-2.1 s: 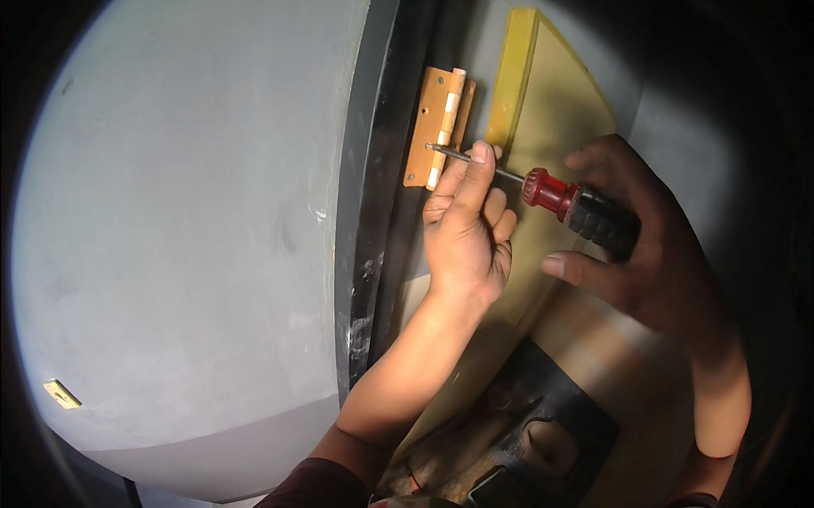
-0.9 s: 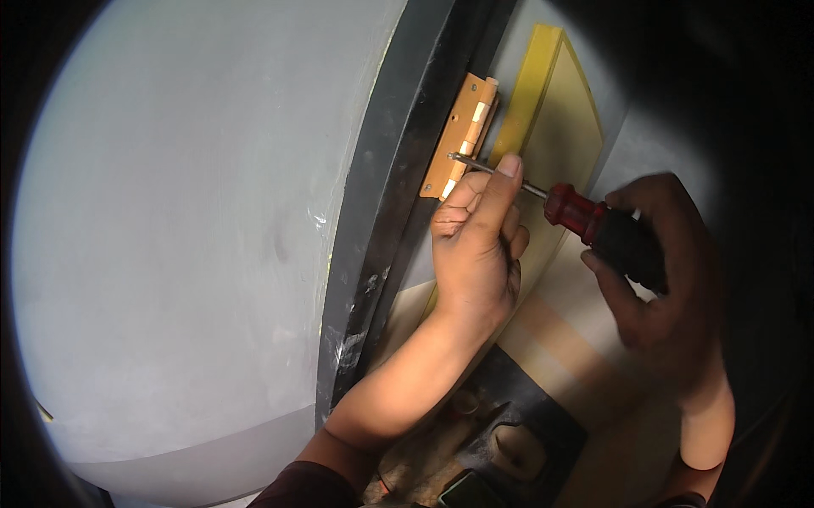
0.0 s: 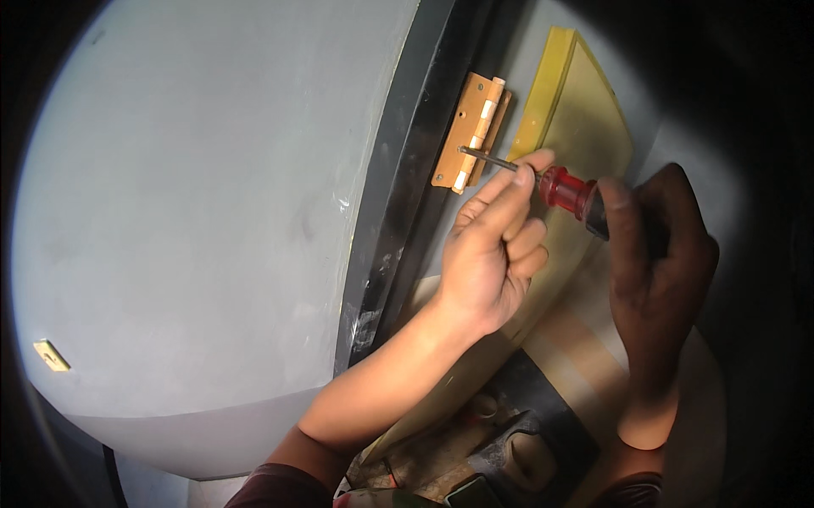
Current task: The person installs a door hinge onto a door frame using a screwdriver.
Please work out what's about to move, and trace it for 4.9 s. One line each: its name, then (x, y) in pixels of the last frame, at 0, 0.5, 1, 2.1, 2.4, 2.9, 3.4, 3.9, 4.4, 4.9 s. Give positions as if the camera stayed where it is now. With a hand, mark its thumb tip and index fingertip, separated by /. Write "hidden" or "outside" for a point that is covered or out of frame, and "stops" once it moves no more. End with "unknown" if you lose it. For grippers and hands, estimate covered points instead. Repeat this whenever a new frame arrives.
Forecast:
red and black screwdriver: (565, 190) (542, 206) (565, 191) (560, 204) (576, 205) (564, 209) (545, 224) (490, 355) (311, 460) (303, 459)
left hand: (513, 162)/(545, 165) (493, 155)/(527, 171) (496, 148)/(560, 167) (388, 358)/(384, 339) (366, 387)/(370, 366) (386, 379)/(382, 359) (365, 381)/(366, 363) (298, 410)/(320, 410) (243, 452)/(276, 424) (254, 448)/(274, 429)
right hand: (602, 209)/(622, 185) (573, 241)/(606, 248) (563, 235)/(617, 202) (576, 255)/(577, 195) (587, 227)/(596, 207) (560, 210)/(573, 221) (544, 199)/(548, 254) (471, 368)/(473, 379) (299, 478)/(303, 464) (294, 471)/(295, 461)

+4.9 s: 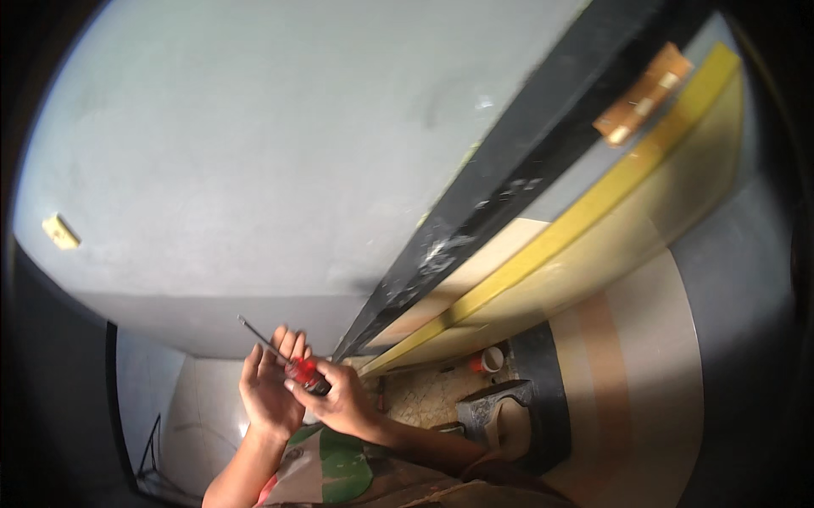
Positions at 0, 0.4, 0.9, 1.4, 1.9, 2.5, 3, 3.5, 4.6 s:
red and black screwdriver: (303, 371) (312, 371) (333, 385) (444, 374) (518, 345) (465, 303) (484, 312) (624, 325) (632, 137)
copper-coloured door hinge: (644, 95) (644, 95) (644, 95) (644, 95) (644, 95) (644, 95) (644, 95) (644, 95) (668, 76)
left hand: (253, 346)/(282, 329) (275, 339)/(301, 336) (289, 347)/(312, 355) (424, 379)/(430, 362) (500, 290)/(525, 265) (622, 16)/(656, 28) (615, 35)/(649, 45) (623, 45)/(659, 46) (614, 41)/(650, 40)
right hand: (288, 383)/(294, 370) (300, 381)/(308, 370) (312, 390)/(320, 377) (408, 376)/(410, 367) (489, 341)/(483, 338) (431, 305)/(440, 311) (451, 309)/(457, 315) (599, 334)/(624, 316) (611, 104)/(613, 115)

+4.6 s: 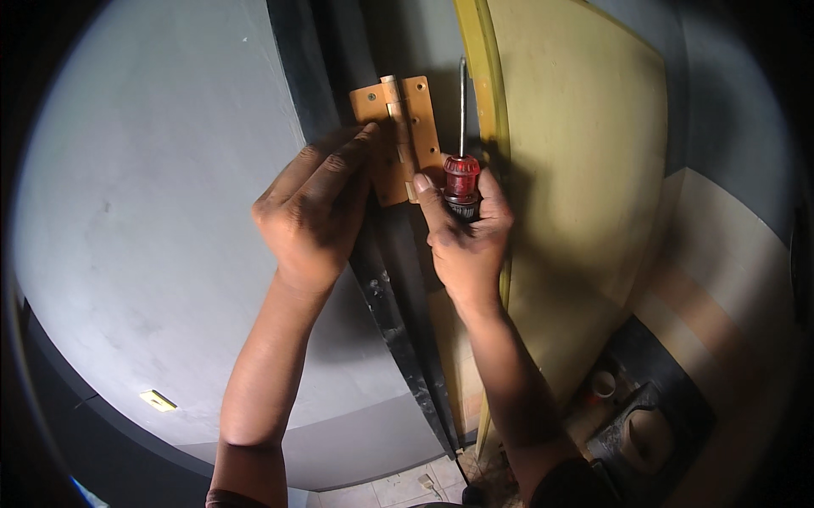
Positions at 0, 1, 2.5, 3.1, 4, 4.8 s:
red and black screwdriver: (460, 178) (490, 207) (490, 141) (466, 157) (485, 136) (471, 127)
small metal screw: hidden (374, 143) hidden (322, 149) (348, 142) (354, 138)
copper-coloured door hinge: (399, 137) (382, 123) stops
left hand: (362, 155)/(369, 131) (366, 146)/(325, 101) (371, 164)/(379, 126) (435, 174)/(432, 126) (433, 162)/(441, 124) (458, 162)/(415, 113)
right hand: (419, 178)/(434, 179) (502, 230)/(505, 192) (474, 173)/(534, 143) (488, 199)/(434, 93) (520, 168)/(532, 68) (546, 104)/(666, 185)

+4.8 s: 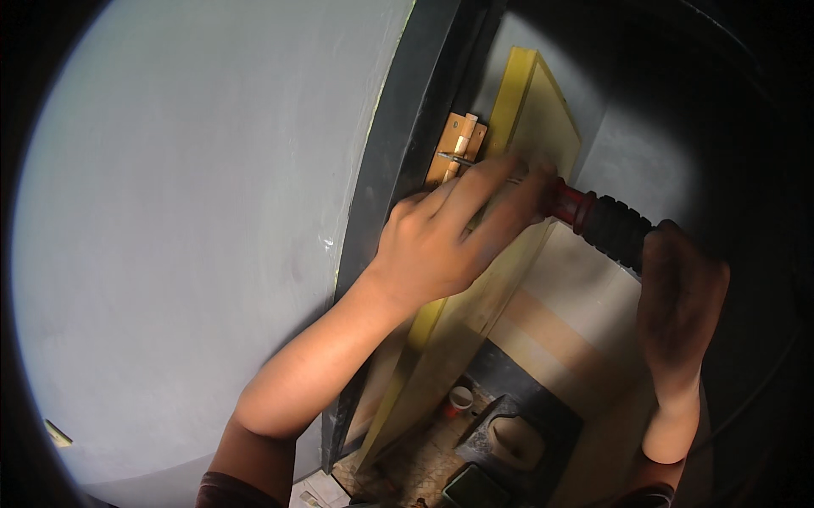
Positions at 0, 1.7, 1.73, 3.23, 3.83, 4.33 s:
red and black screwdriver: (568, 204) (589, 231) (592, 227) (541, 202) (548, 202) (548, 216)
small metal screw: (443, 154) hidden hidden (499, 166) (507, 169) (494, 166)
left hand: (515, 209)/(526, 172) (558, 257)/(601, 118) (563, 251)/(602, 130) (511, 197)/(543, 196) (512, 178)/(539, 189) (501, 176)/(535, 193)
right hand: (636, 229)/(647, 261) (559, 283)/(603, 244) (557, 280)/(605, 241) (570, 270)/(593, 240) (586, 246)/(604, 214) (596, 240)/(605, 236)

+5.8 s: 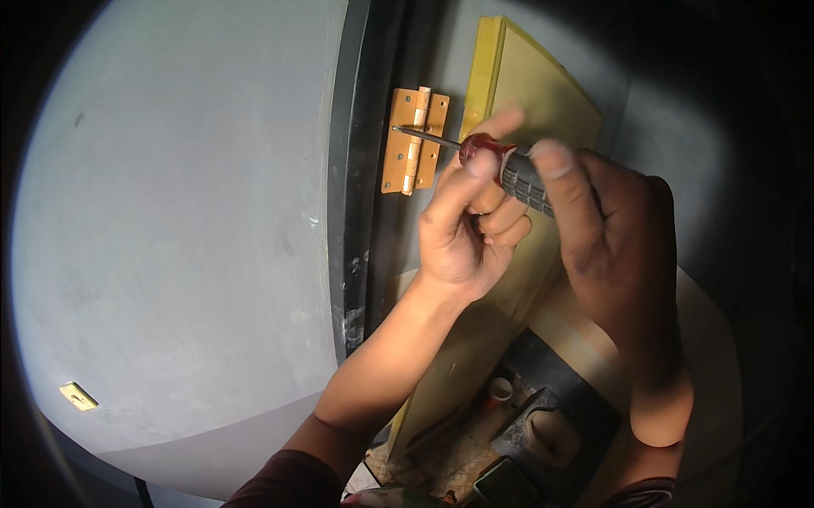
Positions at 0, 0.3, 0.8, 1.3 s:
left hand: (461, 132)/(518, 116) (475, 110)/(516, 142) (461, 104)/(513, 146) (466, 121)/(512, 144)
right hand: (531, 180)/(566, 193) (522, 184)/(549, 144) (530, 182)/(552, 139) (529, 164)/(543, 129)

